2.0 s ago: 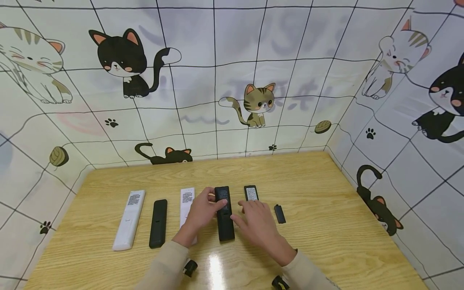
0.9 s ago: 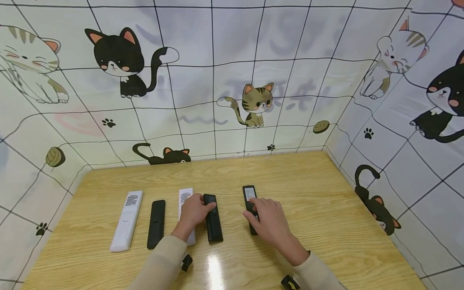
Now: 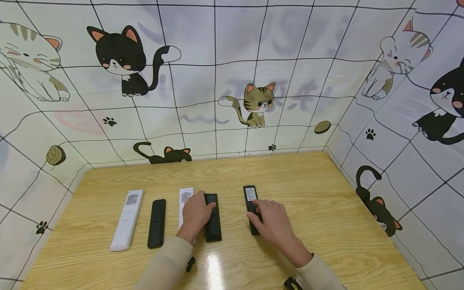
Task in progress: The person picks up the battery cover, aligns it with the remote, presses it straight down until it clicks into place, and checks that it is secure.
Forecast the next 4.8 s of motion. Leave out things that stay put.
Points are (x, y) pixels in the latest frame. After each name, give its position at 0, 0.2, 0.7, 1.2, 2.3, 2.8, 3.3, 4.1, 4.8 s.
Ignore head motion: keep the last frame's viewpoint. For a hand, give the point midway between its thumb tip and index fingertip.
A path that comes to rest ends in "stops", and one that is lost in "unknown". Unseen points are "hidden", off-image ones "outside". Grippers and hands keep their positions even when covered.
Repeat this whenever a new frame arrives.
small black battery cover: (279, 214) (279, 214) (279, 214) (279, 214) (279, 214) (279, 213) (282, 214) (276, 215) (255, 221)
left hand: (212, 199) (211, 199) (213, 197) (231, 195) (257, 203) (257, 201) (257, 201) (252, 191) (248, 194)
right hand: (253, 208) (254, 208) (262, 207) (283, 205) (282, 210) (280, 211) (282, 211) (277, 210) (256, 217)

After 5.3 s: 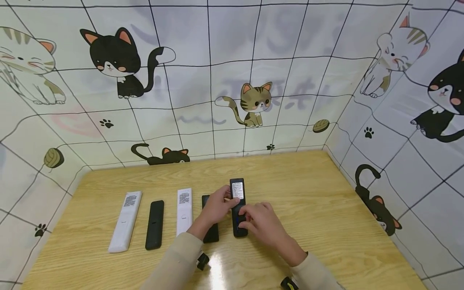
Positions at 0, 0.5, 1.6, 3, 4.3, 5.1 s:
right hand: (242, 221) (242, 222) (243, 222) (244, 219) (243, 218) (257, 206)

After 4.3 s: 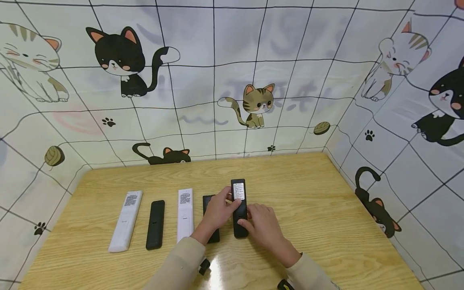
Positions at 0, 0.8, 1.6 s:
right hand: (245, 219) (258, 206) (263, 209)

